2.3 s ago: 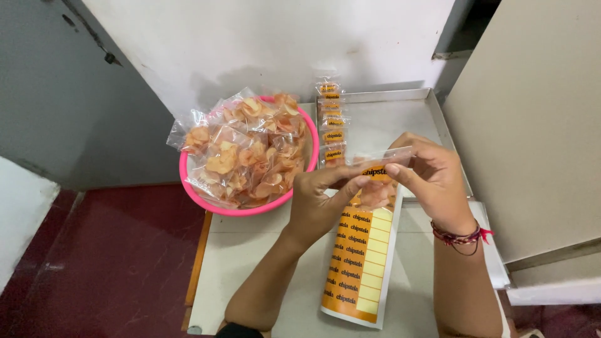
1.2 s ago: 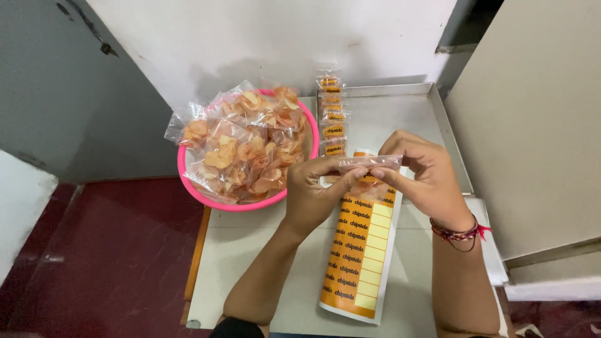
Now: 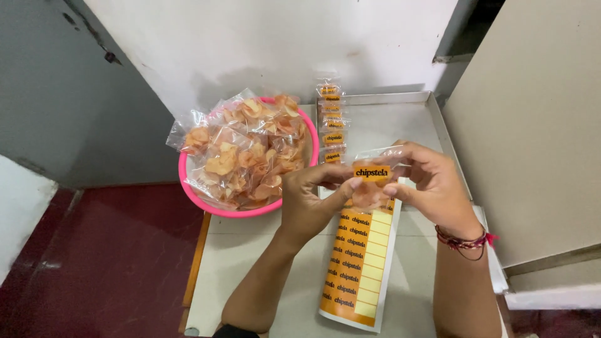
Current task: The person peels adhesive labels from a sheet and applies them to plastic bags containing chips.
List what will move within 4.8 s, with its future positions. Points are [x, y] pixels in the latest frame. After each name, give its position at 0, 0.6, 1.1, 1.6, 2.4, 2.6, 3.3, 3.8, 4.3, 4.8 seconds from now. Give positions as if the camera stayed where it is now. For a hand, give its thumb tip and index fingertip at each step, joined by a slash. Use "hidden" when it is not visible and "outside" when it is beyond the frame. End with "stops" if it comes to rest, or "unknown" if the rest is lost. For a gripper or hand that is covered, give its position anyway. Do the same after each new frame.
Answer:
right hand: [376, 186]/[377, 164] [382, 178]/[383, 173] [379, 182]/[381, 180] [377, 174]/[374, 171] [376, 174]/[378, 173] [373, 175]/[373, 171] [370, 180]/[374, 179] [370, 180]/[378, 181] [369, 180]/[372, 172] [382, 176]/[373, 171]

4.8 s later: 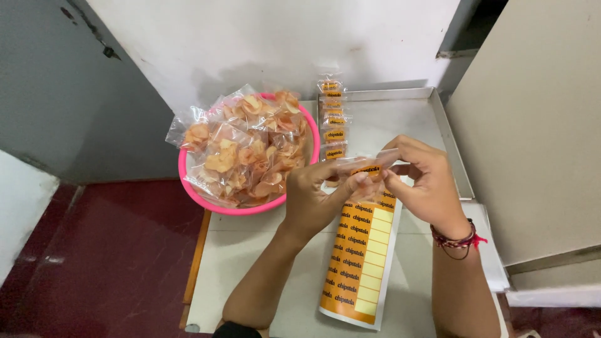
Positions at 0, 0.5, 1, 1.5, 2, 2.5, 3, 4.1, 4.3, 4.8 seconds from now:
small clear bag of chips with orange label: [366, 177] [367, 182] [368, 183] [366, 184] [370, 179] [369, 175] [372, 172] [363, 160] [361, 162] [360, 169]
left hand: [365, 175]/[362, 164] [365, 173]/[362, 168] [365, 170]/[361, 163] [358, 173]/[358, 176] [368, 177]/[364, 163] [359, 172]/[355, 166] [354, 170]/[357, 164] [338, 154]/[345, 152] [339, 157]/[344, 162] [356, 166]/[351, 161]
right hand: [383, 173]/[374, 168] [377, 169]/[375, 168] [374, 169]/[378, 174] [374, 173]/[383, 180] [381, 166]/[388, 175] [378, 177]/[373, 158] [384, 167]/[379, 160] [355, 191]/[356, 163] [355, 194]/[354, 166] [363, 205]/[363, 148]

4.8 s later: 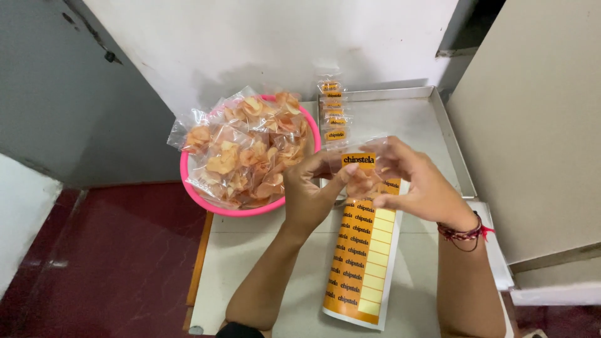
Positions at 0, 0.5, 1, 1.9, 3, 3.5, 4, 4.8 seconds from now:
small clear bag of chips with orange label: [361, 169] [367, 176] [366, 181] [359, 184] [359, 184] [364, 177] [358, 173] [365, 177]
left hand: [357, 166]/[352, 162] [366, 171]/[357, 167] [352, 165]/[350, 175] [350, 161]/[351, 172] [349, 158]/[347, 176] [366, 174]/[358, 171] [358, 165]/[356, 161] [364, 170]/[365, 164]
right hand: [364, 205]/[364, 148] [381, 163]/[381, 166] [379, 165]/[380, 172] [366, 178]/[378, 181] [367, 175]/[380, 182] [377, 163]/[383, 171] [371, 162]/[373, 168] [371, 171]/[376, 174]

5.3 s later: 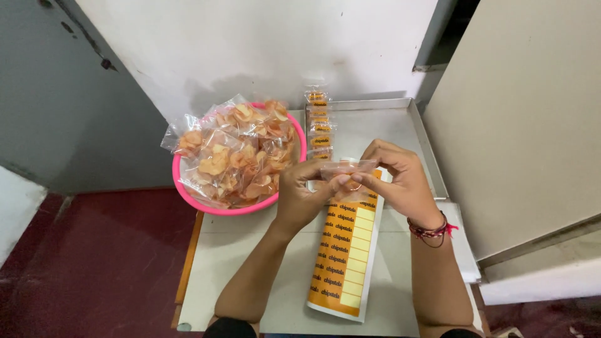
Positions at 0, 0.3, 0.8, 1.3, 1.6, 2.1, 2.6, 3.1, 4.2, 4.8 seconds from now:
small clear bag of chips with orange label: [347, 180] [349, 180] [345, 174] [347, 176] [346, 177] [345, 176] [342, 174] [347, 167] [343, 170] [338, 161]
left hand: [349, 174]/[349, 167] [347, 173]/[346, 167] [341, 171]/[340, 167] [348, 174]/[346, 171] [342, 170]/[344, 169] [340, 169]/[342, 165] [335, 165]/[338, 166] [343, 164]/[339, 159] [335, 165]/[334, 164] [329, 157]/[328, 154]
right hand: [351, 176]/[360, 177] [351, 175]/[355, 175] [349, 169]/[350, 169] [351, 172]/[357, 174] [349, 171]/[359, 177] [348, 172]/[360, 177] [346, 176]/[355, 170] [351, 165]/[362, 166] [351, 170]/[355, 171] [347, 156]/[343, 137]

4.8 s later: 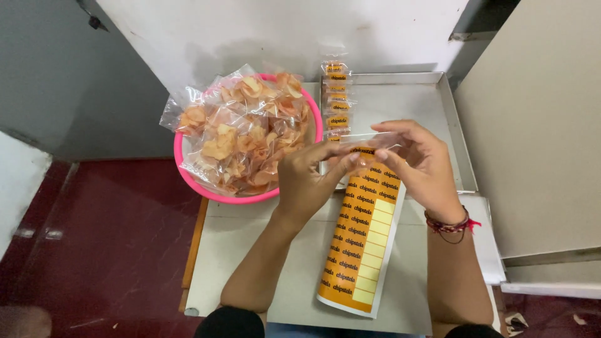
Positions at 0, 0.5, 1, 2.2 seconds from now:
small clear bag of chips with orange label: [364, 157] [339, 157] [338, 162] [336, 167]
left hand: [354, 153]/[353, 148] [342, 145]/[320, 114] [340, 148]/[324, 122] [339, 148]/[326, 129]
right hand: [375, 151]/[372, 127] [354, 140]/[354, 132] [350, 152]/[346, 142] [334, 179]/[334, 178]

